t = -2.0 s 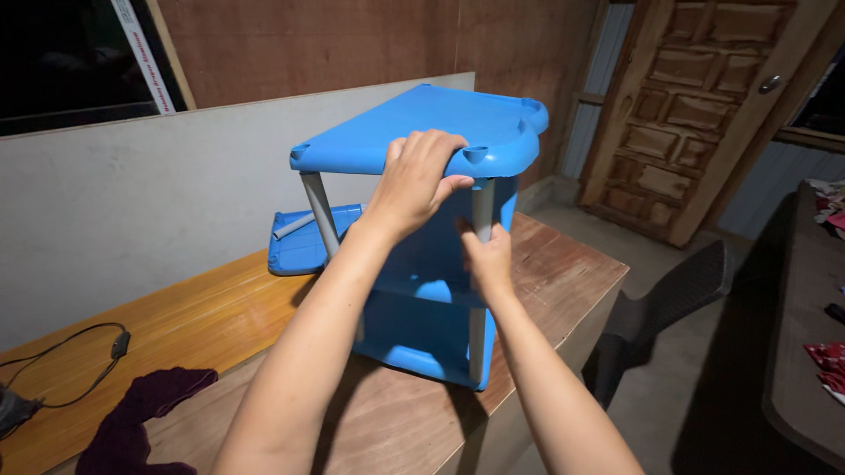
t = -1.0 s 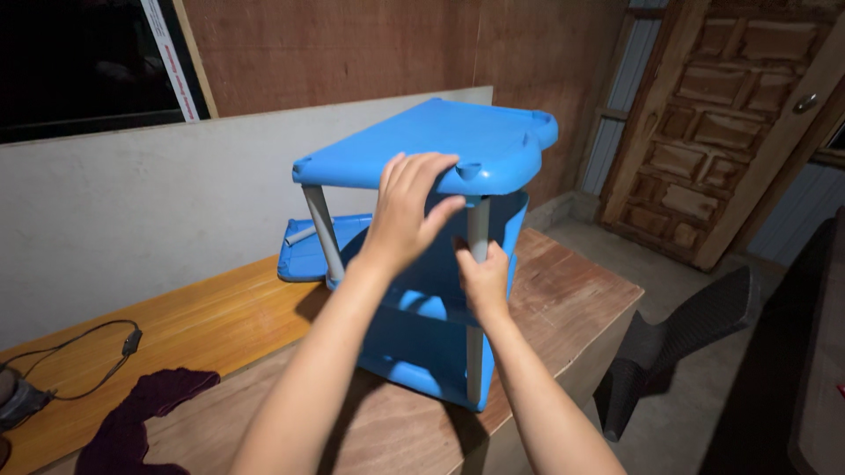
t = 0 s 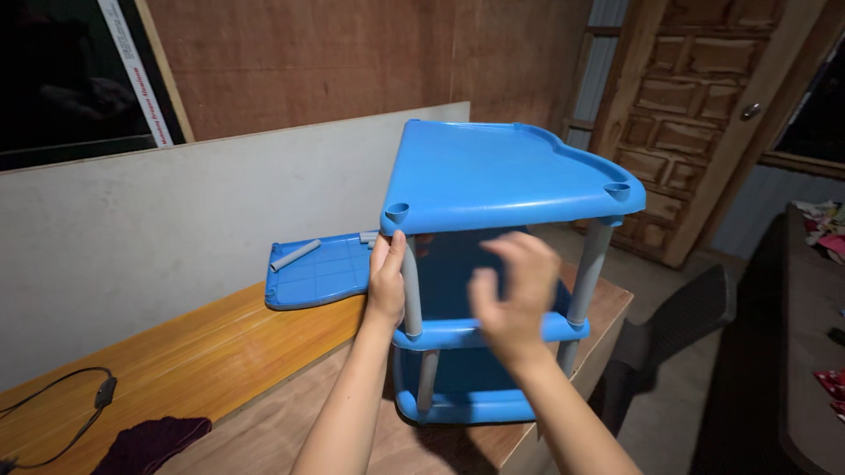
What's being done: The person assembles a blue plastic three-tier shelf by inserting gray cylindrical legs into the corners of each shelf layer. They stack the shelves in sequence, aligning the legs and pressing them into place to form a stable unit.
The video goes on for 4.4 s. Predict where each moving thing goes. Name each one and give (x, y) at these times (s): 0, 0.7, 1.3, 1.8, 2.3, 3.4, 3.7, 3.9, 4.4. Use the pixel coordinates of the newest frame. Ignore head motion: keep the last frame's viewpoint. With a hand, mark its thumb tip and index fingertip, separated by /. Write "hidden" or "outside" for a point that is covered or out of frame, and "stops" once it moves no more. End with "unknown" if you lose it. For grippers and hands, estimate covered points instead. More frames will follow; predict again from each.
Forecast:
blue plastic shelf rack with gray legs: (469, 323) (459, 313) (460, 316) (498, 313) (491, 305) (485, 294) stops
blue plastic shelf tray: (502, 174) (511, 154) (483, 170) (496, 142) (621, 108) (273, 125) (122, 161) (187, 236) (303, 170)
left hand: (397, 231)/(417, 218) (395, 241)/(406, 235) (394, 197)/(411, 222) (500, 293)/(485, 251) (419, 277)/(406, 277) (277, 227)/(279, 185) (154, 248)/(142, 242) (79, 295)/(94, 286) (171, 229)/(189, 229)
right hand: (485, 271)/(492, 246) (444, 135)/(440, 132) (504, 197)/(498, 166) (560, 177)/(557, 157) (716, 138)/(712, 120) (363, 90)/(363, 100) (302, 173)/(302, 166) (352, 228)/(375, 210) (400, 155)/(410, 146)

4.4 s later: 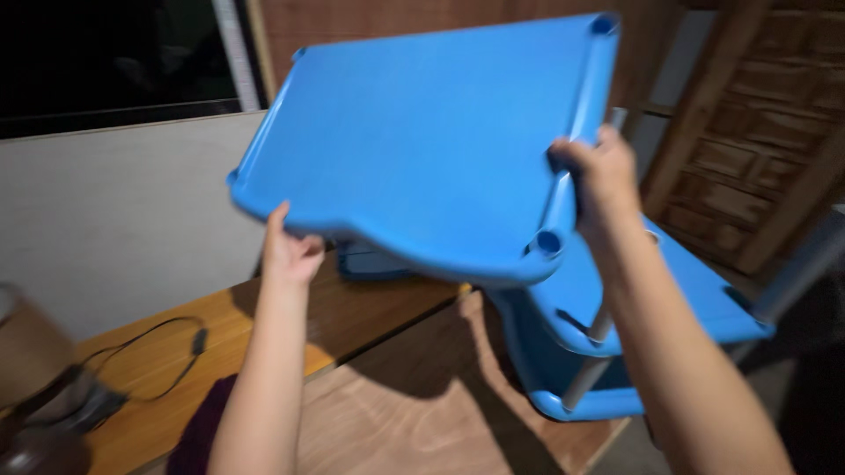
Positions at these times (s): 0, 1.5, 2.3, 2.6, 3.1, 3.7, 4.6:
blue plastic shelf rack with gray legs: (614, 317) (614, 317) (614, 317) (614, 317) (677, 334) (668, 329) (658, 338)
blue plastic shelf tray: (429, 152) (670, 176) (684, 178) (688, 181) (722, 179) (711, 177) (672, 184)
left hand: (284, 203)/(296, 203) (561, 170)/(560, 169) (613, 219)/(660, 244) (625, 224)/(656, 244) (681, 217)/(666, 211) (659, 225)/(642, 229) (794, 230)/(792, 208)
right hand: (557, 144)/(566, 134) (690, 259)/(691, 211) (698, 245)/(685, 220) (675, 261)/(686, 228) (608, 282)/(619, 285) (587, 291)/(594, 299) (773, 250)/(770, 239)

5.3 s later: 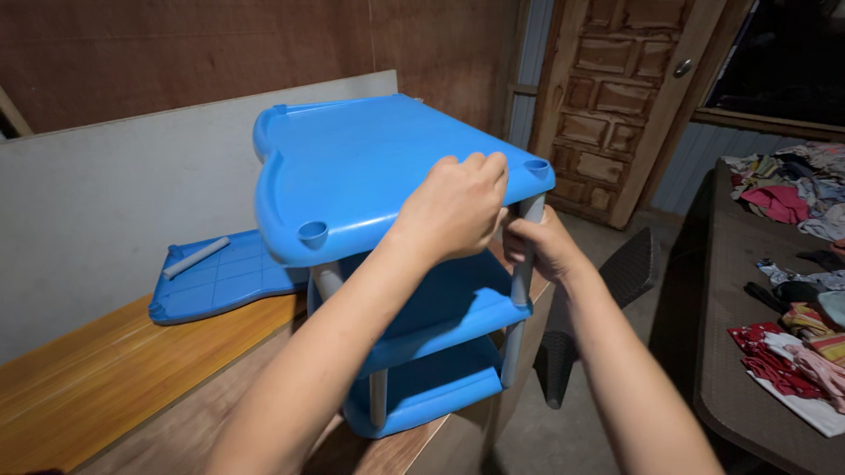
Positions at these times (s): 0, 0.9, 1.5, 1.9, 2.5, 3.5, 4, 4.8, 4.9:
blue plastic shelf rack with gray legs: (429, 323) (445, 329) (411, 315) (374, 313) (372, 309) (382, 286) (386, 290) (398, 308) (395, 311)
blue plastic shelf tray: (389, 165) (400, 172) (389, 152) (367, 150) (357, 149) (363, 127) (375, 130) (396, 140) (393, 144)
left hand: (500, 211)/(490, 194) (510, 206)/(525, 153) (324, 302)/(285, 278) (280, 274)/(246, 246) (361, 361)/(328, 359) (319, 333)/(293, 311) (312, 333)/(281, 300) (311, 323)/(305, 302) (310, 326)/(301, 299)
right hand: (510, 225)/(509, 225) (521, 190)/(546, 163) (499, 220)/(504, 236) (423, 252)/(433, 258) (452, 269)/(450, 268) (467, 240)/(457, 243) (474, 244)/(467, 247) (495, 259)/(492, 260) (549, 271)/(568, 255)

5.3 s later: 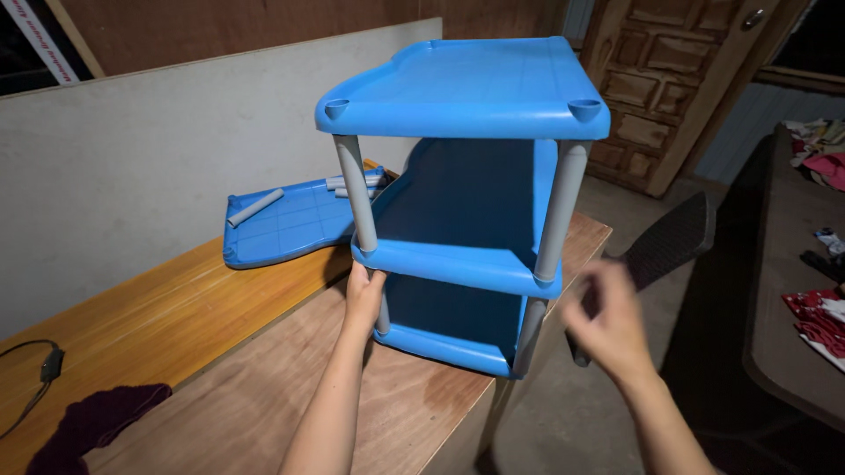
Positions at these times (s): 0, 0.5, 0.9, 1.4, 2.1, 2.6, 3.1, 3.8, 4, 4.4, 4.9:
blue plastic shelf rack with gray legs: (462, 251) (463, 264) (460, 252) (424, 245) (431, 248) (432, 239) (431, 239) (421, 252) (438, 248) (432, 247) (460, 235)
blue plastic shelf tray: (465, 87) (484, 100) (475, 90) (431, 89) (437, 94) (440, 77) (425, 91) (387, 101) (400, 99) stops
left hand: (386, 262)/(374, 240) (389, 266)/(380, 244) (385, 259)/(376, 236) (354, 254)/(347, 237) (325, 217)/(340, 220) (339, 244)/(327, 230) (476, 320)/(464, 329) (350, 364)/(334, 355) (351, 346)/(287, 351) (511, 247)/(507, 213) (590, 133)/(550, 118)
right hand: (557, 303)/(574, 277) (511, 353)/(523, 338) (506, 345)/(520, 323) (464, 340)/(478, 316) (467, 341)/(483, 312) (473, 342)/(487, 327) (527, 252)/(529, 244) (558, 176)/(574, 148) (566, 150)/(562, 147) (562, 156)/(563, 153) (563, 154)/(559, 147)

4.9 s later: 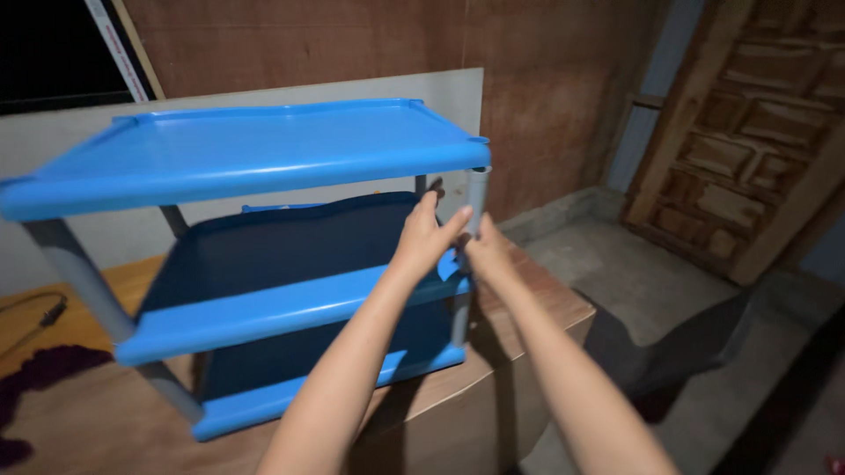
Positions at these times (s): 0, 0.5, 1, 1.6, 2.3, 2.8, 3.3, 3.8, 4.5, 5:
blue plastic shelf rack with gray legs: (297, 297) (343, 290) (340, 285) (346, 285) (342, 290) (357, 286) (318, 288) (372, 278) (404, 255) (427, 275)
blue plastic shelf tray: (257, 148) (257, 148) (257, 148) (280, 157) (290, 163) (295, 157) (317, 137) (335, 149) (360, 128) (397, 138)
left hand: (466, 214)/(438, 191) (502, 164)/(482, 156) (481, 173)/(468, 175) (480, 191)/(466, 168) (476, 197)/(460, 184) (448, 172)/(450, 147) (422, 251)/(417, 206) (234, 332)/(204, 323) (275, 342)/(255, 322) (146, 356)/(169, 348)
right hand: (459, 231)/(463, 222) (447, 237)/(447, 235) (441, 239)/(443, 229) (493, 179)/(470, 139) (498, 178)/(474, 151) (498, 178)/(477, 146) (450, 233)/(469, 194) (485, 221)/(492, 215) (234, 425)/(204, 412) (160, 359)/(147, 340)

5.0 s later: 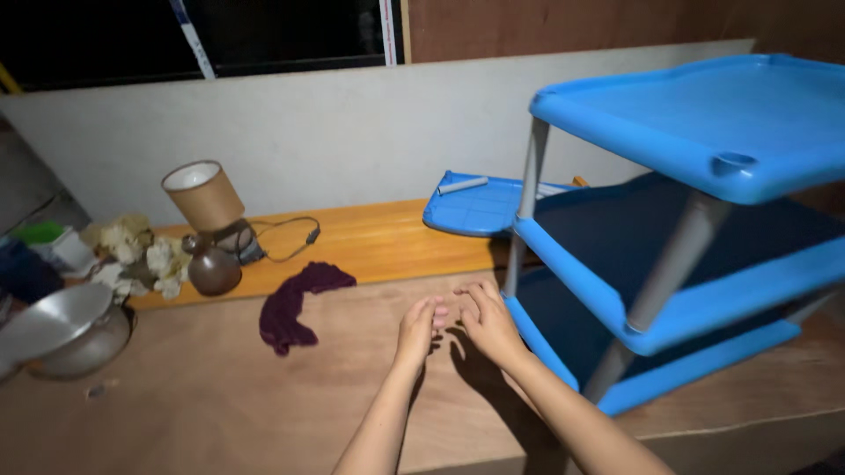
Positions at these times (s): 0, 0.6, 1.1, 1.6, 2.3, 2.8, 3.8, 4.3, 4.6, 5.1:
blue plastic shelf rack with gray legs: (673, 284) (673, 284) (673, 284) (673, 284) (673, 284) (673, 284) (674, 386) outside outside outside
blue plastic shelf tray: (720, 119) (720, 119) (720, 119) (720, 119) (720, 119) (720, 119) (822, 192) outside outside outside
blue plastic shelf tray with grid underside: (482, 207) (482, 207) (487, 211) (493, 207) (375, 252) (350, 275) (350, 275) (350, 275) (350, 275) hidden
gray cylindrical leg: (462, 185) (462, 185) (462, 185) (462, 185) (358, 262) (395, 272) (561, 220) (696, 354) outside outside
left hand: (431, 302)/(443, 300) (413, 288)/(420, 292) (405, 269)/(413, 274) (404, 276)/(411, 282) (366, 271)/(353, 247) (394, 255)/(387, 234) (537, 167)/(550, 176) (621, 294)/(641, 313) outside outside
right hand: (467, 311)/(459, 291) (450, 266)/(454, 256) (449, 254)/(455, 237) (454, 248)/(450, 243) (404, 338)/(405, 334) (494, 279)/(499, 251) (822, 386)/(827, 398) unknown

